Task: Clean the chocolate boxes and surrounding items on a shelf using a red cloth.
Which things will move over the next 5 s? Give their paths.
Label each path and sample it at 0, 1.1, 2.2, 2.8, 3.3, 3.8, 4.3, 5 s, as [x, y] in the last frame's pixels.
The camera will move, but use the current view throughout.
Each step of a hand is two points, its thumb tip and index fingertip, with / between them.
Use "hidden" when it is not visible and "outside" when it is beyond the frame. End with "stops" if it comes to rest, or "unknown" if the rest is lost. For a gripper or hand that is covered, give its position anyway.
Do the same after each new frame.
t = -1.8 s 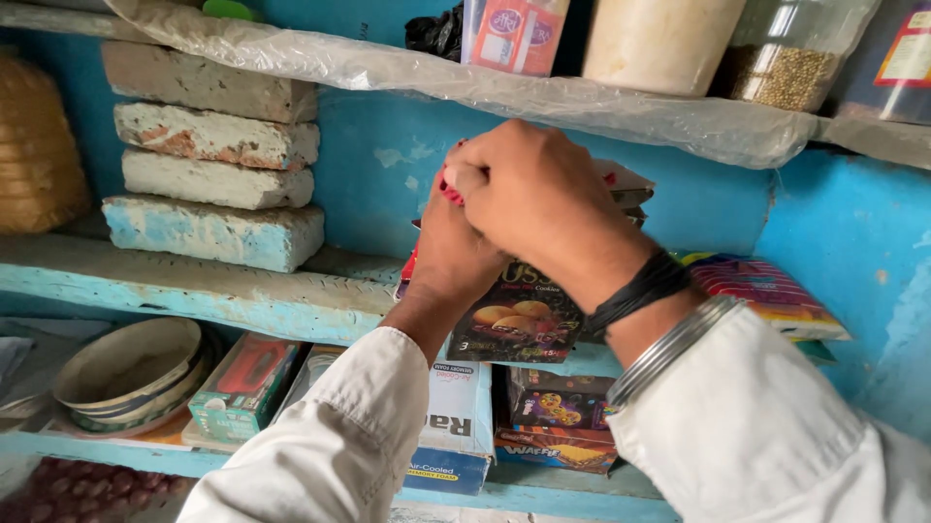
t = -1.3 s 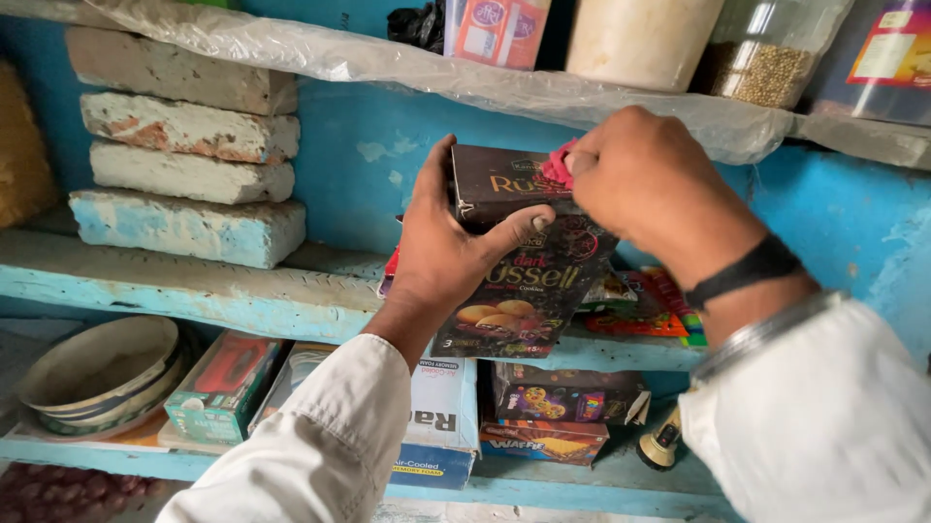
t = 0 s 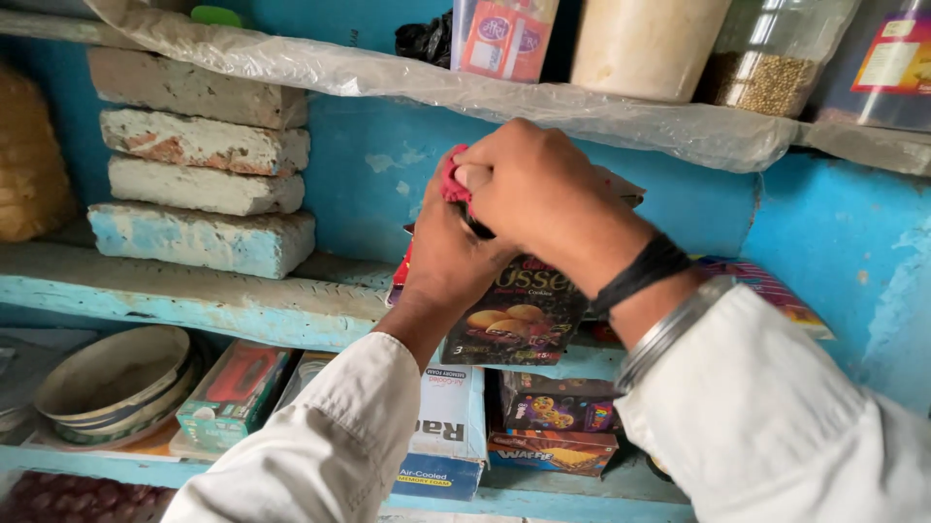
red cloth: [454, 179] [455, 178] [503, 176] [486, 158] [544, 177] [462, 181] [545, 168] [472, 156]
left hand: [539, 232]/[463, 142] [538, 225]/[480, 147] [540, 221]/[457, 142] [534, 219]/[450, 141] [552, 218]/[460, 141] [543, 226]/[470, 142] [558, 215]/[465, 140] [545, 215]/[474, 135]
right hand: [474, 171]/[473, 176] [465, 172]/[468, 179] [529, 180]/[535, 191] [495, 154]/[505, 167] [558, 176]/[552, 181] [466, 167]/[468, 179] [561, 162]/[541, 151] [486, 150]/[487, 158]

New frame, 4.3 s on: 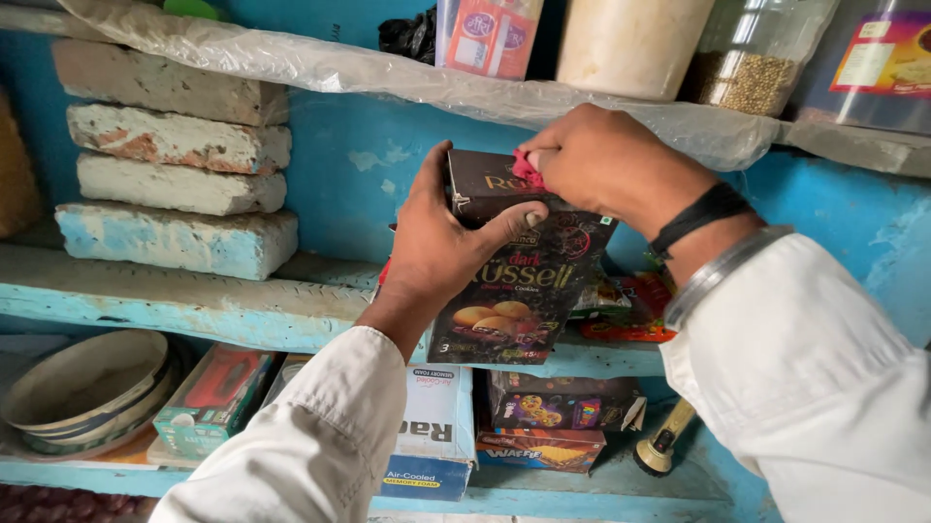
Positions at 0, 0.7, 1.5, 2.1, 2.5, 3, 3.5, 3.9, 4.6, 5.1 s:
dark Russell cookie box: [518, 261] [511, 264] [515, 275] [515, 260] [523, 258] [525, 242] [477, 241] [474, 245] [470, 248] [493, 250]
red cloth: [527, 169] [453, 157] [460, 168] [543, 164] [616, 161] [618, 182] [543, 183] [553, 233] [523, 181] [564, 220]
left hand: [538, 216]/[445, 141] [526, 216]/[455, 136] [515, 207]/[445, 138] [536, 207]/[449, 143] [533, 192]/[451, 140] [481, 164]/[420, 127] [408, 146]/[428, 144] [481, 246]/[423, 118] [497, 226]/[445, 117] [544, 208]/[491, 124]
right hand: [542, 163]/[523, 152] [467, 151]/[468, 159] [472, 175]/[491, 199] [540, 146]/[530, 171] [648, 170]/[629, 156] [637, 128]/[596, 137] [555, 207]/[543, 202] [559, 230]/[535, 227] [543, 181]/[514, 166] [568, 202]/[536, 204]

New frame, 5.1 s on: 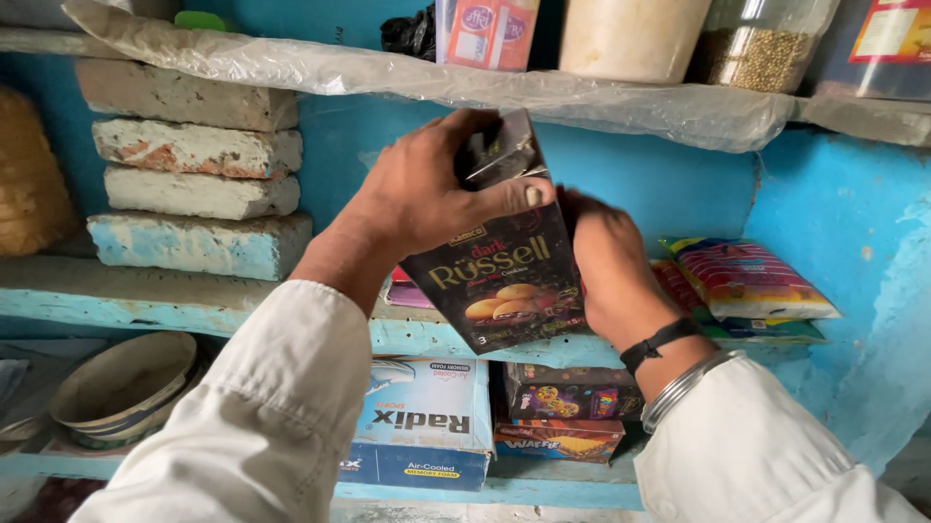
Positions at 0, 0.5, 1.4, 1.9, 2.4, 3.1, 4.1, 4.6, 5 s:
dark Russell cookie box: [495, 244] [477, 249] [483, 260] [485, 296] [479, 294] [505, 276] [507, 284] [508, 273] [503, 291]
red cloth: [567, 211] [511, 121] [498, 135] [554, 243] [436, 198] [541, 204] [486, 180] [565, 222] [456, 171]
left hand: [542, 200]/[488, 118] [515, 200]/[462, 118] [497, 212]/[453, 128] [434, 240]/[416, 200] [402, 229]/[395, 197] [485, 247]/[432, 192] [493, 256]/[435, 190] [483, 249]/[426, 194] [483, 249]/[433, 193]
right hand: [570, 193]/[538, 197] [532, 125]/[504, 107] [518, 134]/[498, 108] [566, 234]/[561, 235] [447, 190]/[441, 185] [536, 208]/[545, 192] [498, 191]/[495, 166] [570, 212]/[565, 203] [456, 176]/[443, 153]

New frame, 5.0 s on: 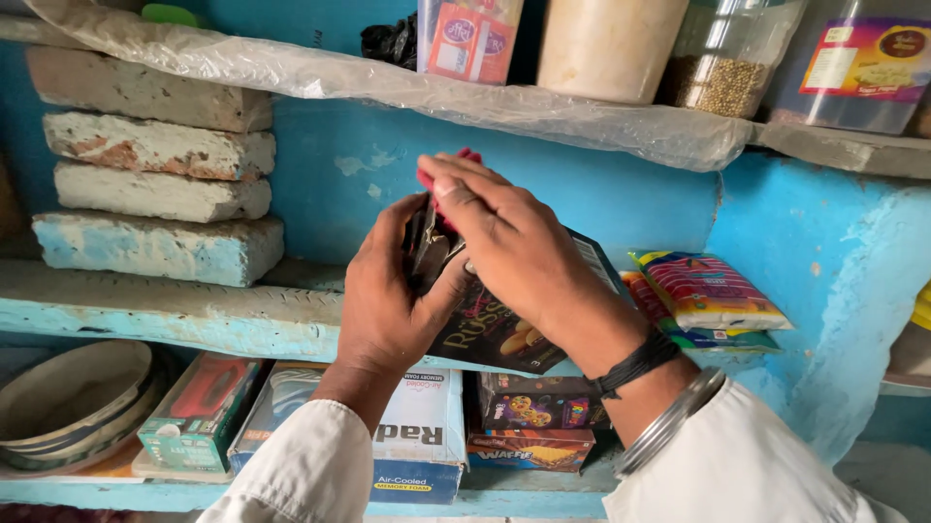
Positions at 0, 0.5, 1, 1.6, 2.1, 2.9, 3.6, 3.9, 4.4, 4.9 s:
dark Russell cookie box: [492, 298] [480, 282] [509, 283] [489, 295] [496, 294] [487, 297] [491, 297] [485, 296] [489, 293] [498, 295]
red cloth: [448, 177] [548, 226] [432, 179] [519, 251] [448, 245] [494, 254] [549, 266] [527, 300] [537, 241] [460, 257]
left hand: [473, 256]/[423, 199] [442, 251]/[398, 206] [427, 207]/[403, 205] [396, 223]/[401, 279] [398, 226]/[399, 274] [407, 229]/[413, 272] [406, 231]/[388, 276] [404, 231]/[387, 273] [417, 235]/[398, 257] [404, 228]/[384, 271]
right hand: [449, 182]/[434, 159] [545, 233]/[540, 212] [444, 188]/[439, 169] [510, 277]/[523, 230] [417, 302]/[411, 250] [459, 285]/[466, 238] [542, 299]/[542, 259] [506, 337]/[516, 293] [515, 262]/[533, 228] [427, 318]/[427, 267]

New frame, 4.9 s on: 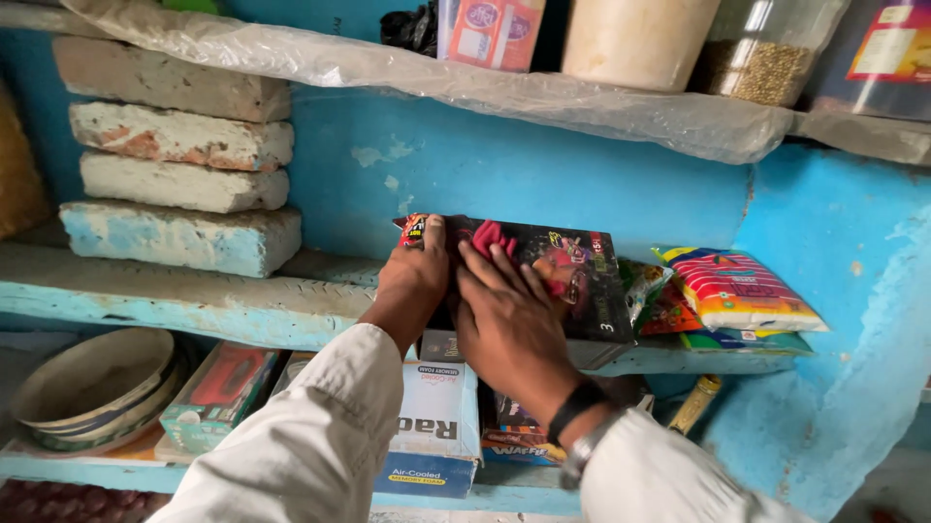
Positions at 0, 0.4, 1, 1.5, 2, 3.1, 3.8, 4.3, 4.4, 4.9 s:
red cloth: [496, 244] [570, 259] [496, 237] [482, 228] [560, 252] [570, 244] [490, 241] [501, 241] [503, 255] [527, 273]
right hand: [462, 305]/[462, 254] [560, 285]/[569, 244] [459, 294]/[458, 240] [463, 298]/[452, 258] [542, 283]/[550, 239] [552, 271]/[565, 233] [456, 305]/[460, 271] [494, 266]/[498, 228] [521, 246]/[518, 228] [580, 229]/[574, 200]

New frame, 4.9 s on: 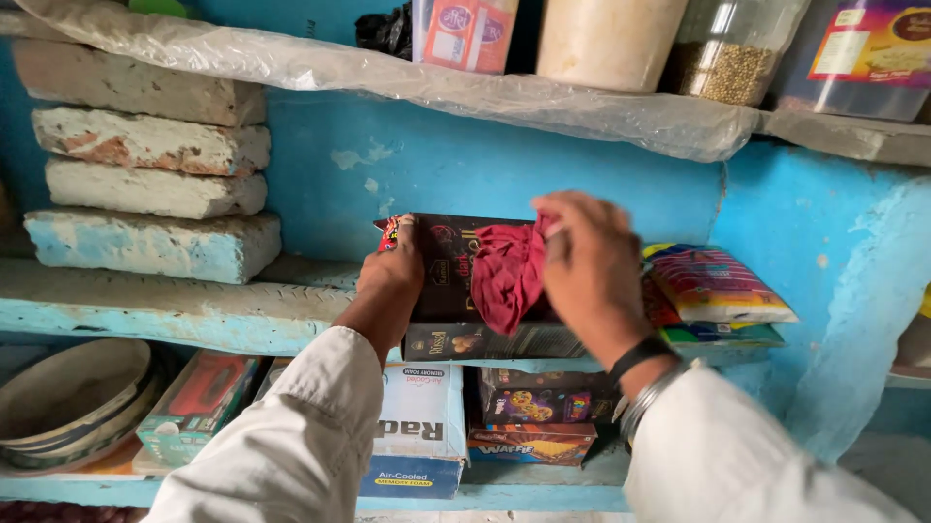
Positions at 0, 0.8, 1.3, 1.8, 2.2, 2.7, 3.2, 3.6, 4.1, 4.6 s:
red cloth: [508, 272] [516, 261] [514, 262] [418, 277] [499, 296] [477, 258] [427, 272] [501, 242] [554, 270] [499, 302]
left hand: [408, 216]/[384, 266] [411, 213]/[383, 264] [415, 229]/[401, 234] [393, 218]/[393, 256] [401, 217]/[396, 260] [415, 243]/[408, 236] [405, 220]/[389, 258] [408, 217]/[390, 260] [408, 218]/[403, 257] [403, 222]/[391, 263]
right hand: [559, 226]/[552, 197] [513, 238]/[528, 203] [520, 229]/[545, 197] [421, 279]/[420, 215] [489, 272]/[517, 225] [474, 234]/[502, 198] [427, 264]/[420, 202] [493, 216]/[509, 202] [555, 253]/[587, 227] [467, 288]/[496, 242]

